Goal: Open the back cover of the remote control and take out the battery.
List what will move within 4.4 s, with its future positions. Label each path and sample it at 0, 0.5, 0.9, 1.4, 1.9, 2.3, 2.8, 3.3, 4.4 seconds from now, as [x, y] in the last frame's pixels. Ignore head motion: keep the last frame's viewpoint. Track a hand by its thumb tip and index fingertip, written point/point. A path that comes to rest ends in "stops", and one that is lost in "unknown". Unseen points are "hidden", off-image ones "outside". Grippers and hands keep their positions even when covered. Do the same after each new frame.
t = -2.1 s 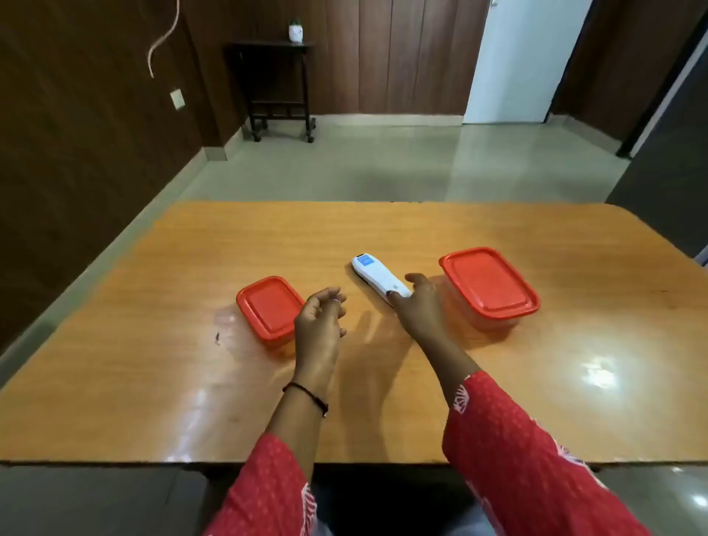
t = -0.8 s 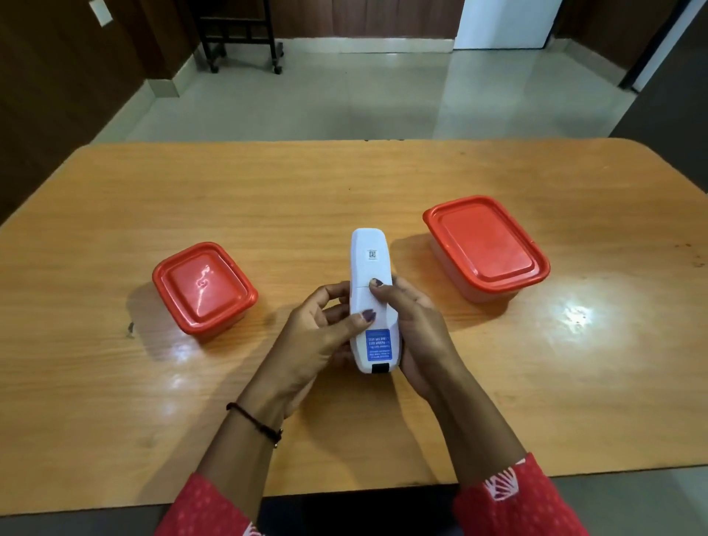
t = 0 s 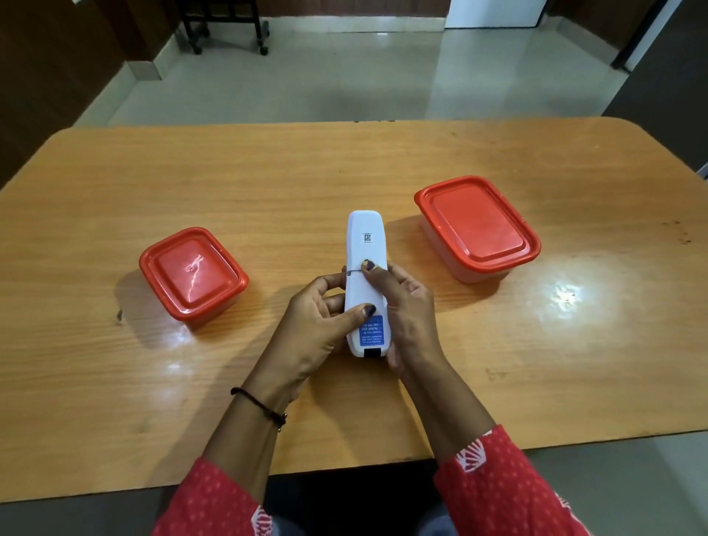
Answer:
white remote control: [366, 284] [348, 303] [368, 331] [372, 271] [383, 275] [375, 291] [369, 302] stops
white battery cover: [366, 240] [330, 260] [335, 306] [327, 290] [345, 295] [312, 289] [310, 293] [296, 299] [296, 299]
blue battery: hidden hidden hidden hidden [369, 304] [386, 318] [379, 323] [439, 313] [439, 313]
blue battery: hidden hidden hidden hidden [363, 304] [377, 320] [369, 325] [376, 326] [376, 326]
left hand: [369, 306]/[360, 274] [321, 274]/[306, 233] [317, 318]/[350, 270] [356, 314]/[342, 277] [358, 302]/[362, 280] [332, 301]/[300, 286] [330, 284]/[303, 255] [398, 358]/[360, 263] [401, 353]/[363, 269]
right hand: [364, 267]/[356, 261] [342, 282]/[331, 274] [351, 344]/[338, 298] [378, 307]/[375, 247] [394, 253]/[364, 258] [384, 261]/[373, 284] [376, 270]/[377, 272] [387, 292]/[385, 293] [367, 308]/[378, 313]

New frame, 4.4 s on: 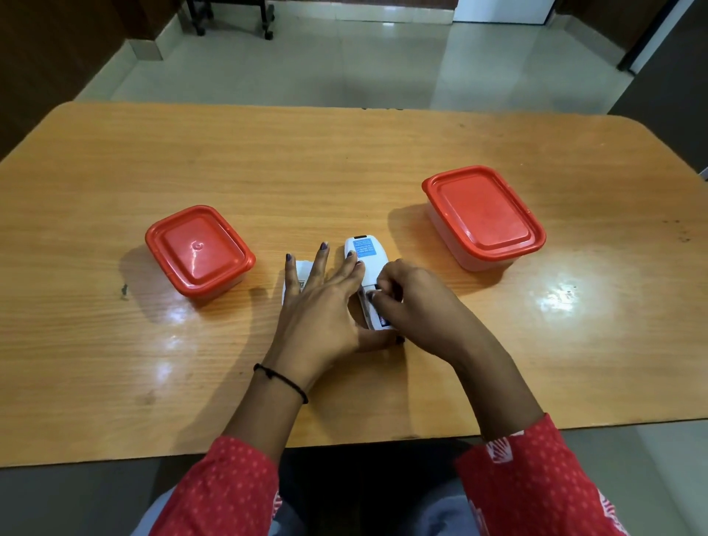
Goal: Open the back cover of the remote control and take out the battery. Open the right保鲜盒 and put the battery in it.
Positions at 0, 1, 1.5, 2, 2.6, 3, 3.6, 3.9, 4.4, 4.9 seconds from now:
blue battery: [382, 308] [382, 308] [382, 309] [399, 304] [417, 298] [419, 315] stops
large clear plastic container: [473, 246] [473, 246] [473, 246] [473, 246] [473, 246] [473, 246] [486, 213] [447, 218] [432, 211] [448, 258]
large red lid: [483, 212] [483, 212] [483, 212] [483, 212] [483, 212] [483, 212] [507, 186] [467, 187] [464, 159] [538, 192]
left hand: [407, 335]/[370, 253] [411, 340]/[370, 246] [412, 340]/[370, 250] [406, 333]/[370, 252] [407, 335]/[365, 251] [419, 327]/[381, 248] [448, 225]/[429, 206] [452, 215]/[403, 174] [397, 158]/[469, 178] [395, 153]/[467, 181]
right hand: [373, 290]/[385, 296] [414, 274]/[412, 260] [387, 290]/[373, 289] [368, 290]/[368, 303] [425, 296]/[421, 288] [457, 268]/[457, 257] [503, 231]/[508, 207] [505, 225]/[492, 206] [476, 198]/[454, 174] [552, 197]/[495, 206]

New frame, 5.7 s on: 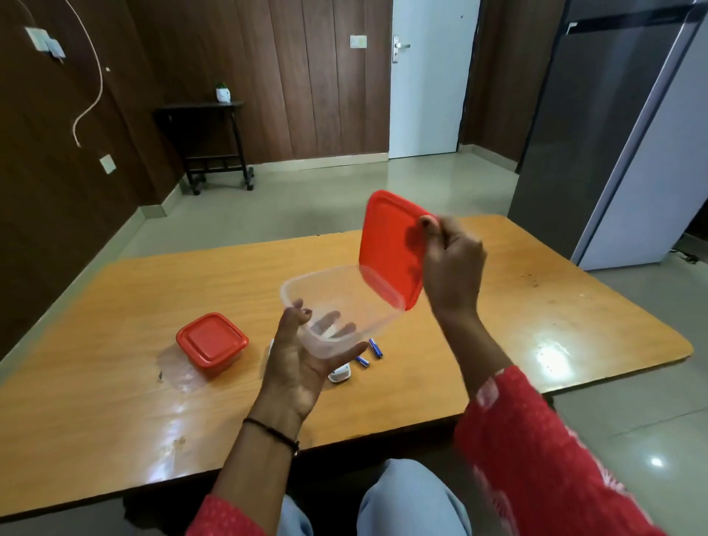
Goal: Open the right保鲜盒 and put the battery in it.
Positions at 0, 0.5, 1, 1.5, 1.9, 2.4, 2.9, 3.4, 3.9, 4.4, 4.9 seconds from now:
blue battery: [375, 348] [375, 348] [375, 348] [375, 348] [371, 340] [419, 315] [426, 324] [426, 324] hidden hidden hidden
blue battery: [362, 360] [362, 360] [362, 360] [363, 358] [364, 356] [400, 314] [418, 325] [418, 325] hidden hidden hidden
large clear plastic container: [341, 308] [348, 321] [417, 311] [416, 313] [416, 313] [416, 313] [420, 315] [414, 329] [412, 336] [415, 342] [413, 334]
large red lid: [395, 248] [466, 338] [479, 324] [479, 324] [479, 324] [479, 324] [479, 324] [483, 328] [422, 312] [416, 316] [417, 316]
left hand: [321, 305]/[319, 300] [324, 320]/[323, 313] [417, 316]/[389, 312] [391, 325]/[367, 309] [363, 351]/[359, 338] [410, 323]/[398, 301] [405, 314]/[400, 287] [399, 340]/[380, 311] [382, 335]/[382, 321] [391, 324]/[380, 320] [388, 312]/[381, 325]
right hand: [429, 219]/[417, 218] [497, 307]/[492, 317] [449, 317]/[442, 303] [435, 323]/[429, 311] [381, 384]/[382, 373] [427, 313]/[425, 314] [455, 299]/[456, 293] [475, 350]/[514, 324] [401, 357]/[391, 335] [438, 313]/[443, 304] [450, 319]/[432, 329]

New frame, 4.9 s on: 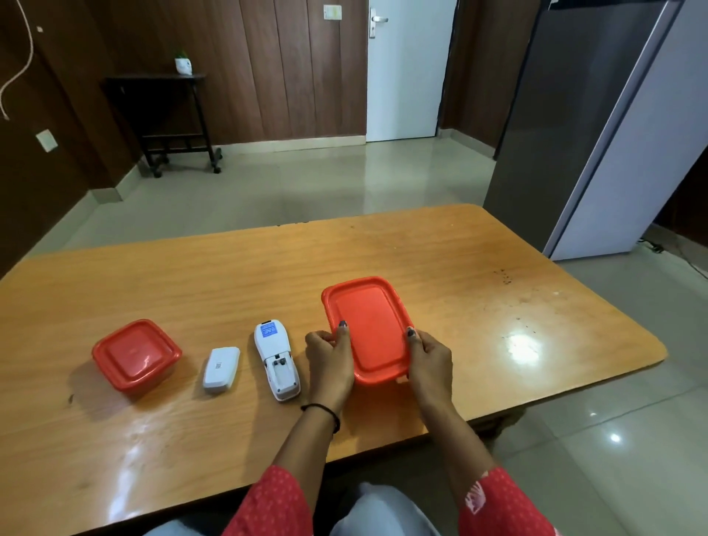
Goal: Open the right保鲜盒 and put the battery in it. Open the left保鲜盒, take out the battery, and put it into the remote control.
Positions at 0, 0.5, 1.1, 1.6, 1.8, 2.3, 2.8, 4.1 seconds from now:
large clear plastic container: [371, 345] [364, 376] [366, 374] [442, 293] [459, 252] [459, 223] [447, 211] [447, 211]
large red lid: [370, 329] [366, 370] [366, 368] [444, 279] [461, 237] [459, 209] [447, 198] [447, 198]
left hand: [343, 319]/[335, 333] [321, 326]/[336, 336] [317, 298]/[291, 355] [410, 282]/[403, 277] [434, 244]/[428, 246] [448, 210]/[443, 213] [438, 205]/[433, 207] [135, 368]/[120, 359]
right hand: [413, 326]/[394, 336] [418, 330]/[413, 381] [425, 333]/[402, 365] [490, 263]/[481, 284] [499, 238]/[491, 248] [486, 210]/[484, 212] [496, 201]/[490, 205] [246, 367]/[237, 354]

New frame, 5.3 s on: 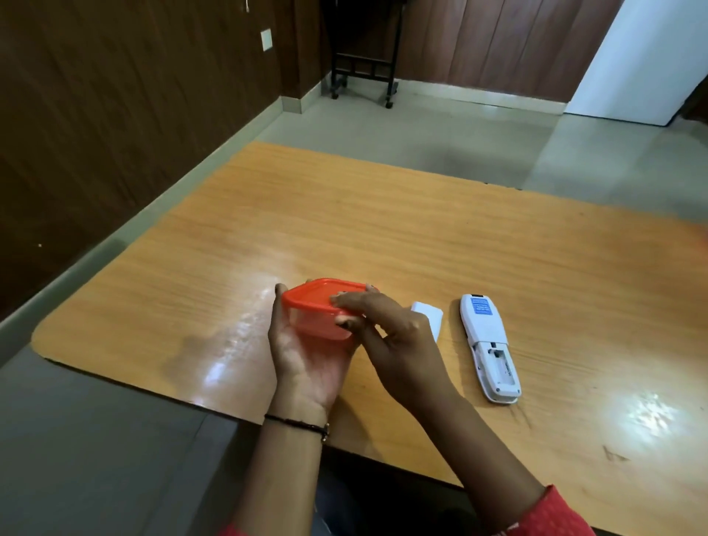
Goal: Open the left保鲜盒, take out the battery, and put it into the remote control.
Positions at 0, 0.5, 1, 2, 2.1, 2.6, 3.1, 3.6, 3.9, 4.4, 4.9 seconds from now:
small clear plastic container: [322, 322] [320, 321] [317, 317] [332, 308] [330, 307] [317, 297] [308, 308] [305, 321] stops
small red lid: [324, 295] [325, 295] [317, 288] [330, 280] [326, 277] [386, 264] [371, 271] [379, 267] stops
blue battery: hidden hidden hidden hidden hidden [315, 293] [315, 293] [302, 299] [302, 296] [533, 327] [516, 366]
left hand: [287, 285]/[337, 285] [269, 283]/[342, 285] [274, 283]/[324, 278] [348, 292]/[361, 281] [345, 295]/[353, 277] [331, 301]/[309, 270] [294, 293]/[301, 298] [273, 315]/[280, 311] [277, 313]/[267, 304] [485, 363]/[469, 326] [523, 395]/[495, 324]
right hand: [344, 314]/[335, 300] [334, 324]/[325, 307] [342, 305]/[333, 294] [360, 286]/[352, 282] [356, 279]/[347, 278] [422, 232]/[415, 241] [373, 248]/[368, 237] [314, 290]/[314, 288] [304, 292]/[313, 293] [534, 320]/[531, 302] [510, 370]/[516, 363]

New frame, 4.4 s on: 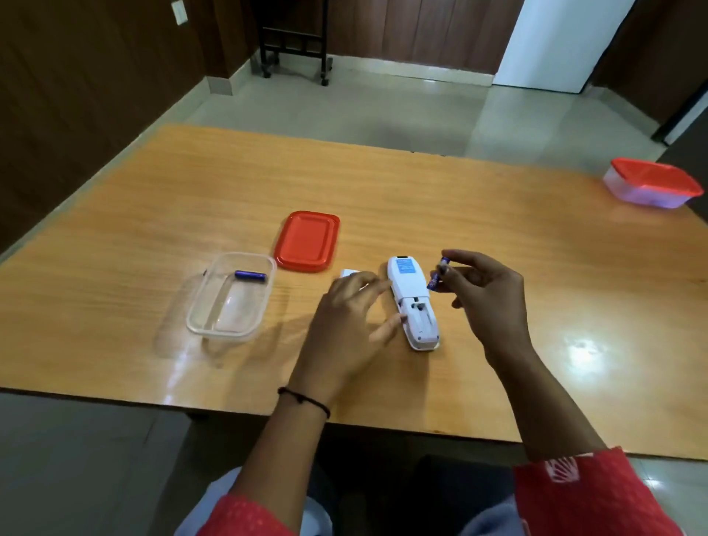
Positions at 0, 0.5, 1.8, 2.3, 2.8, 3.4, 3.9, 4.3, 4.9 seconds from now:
blue battery: [438, 274] [429, 312] stops
blue battery: [250, 275] [250, 275] [250, 275] hidden hidden [441, 291] [418, 314] stops
left hand: [403, 313]/[389, 284] [441, 339]/[416, 279] [441, 334]/[417, 279] [287, 275]/[289, 258] [195, 307]/[199, 269] [402, 315]/[398, 280] [434, 336]/[411, 280] [421, 332]/[410, 282] [410, 322]/[415, 290]
right hand: [444, 269]/[441, 254] [429, 319]/[433, 311] [430, 316]/[428, 313] [335, 284]/[328, 272] [248, 268]/[242, 274] [447, 284]/[443, 273] [421, 298]/[417, 290] [418, 309]/[412, 308] [417, 319]/[415, 321]

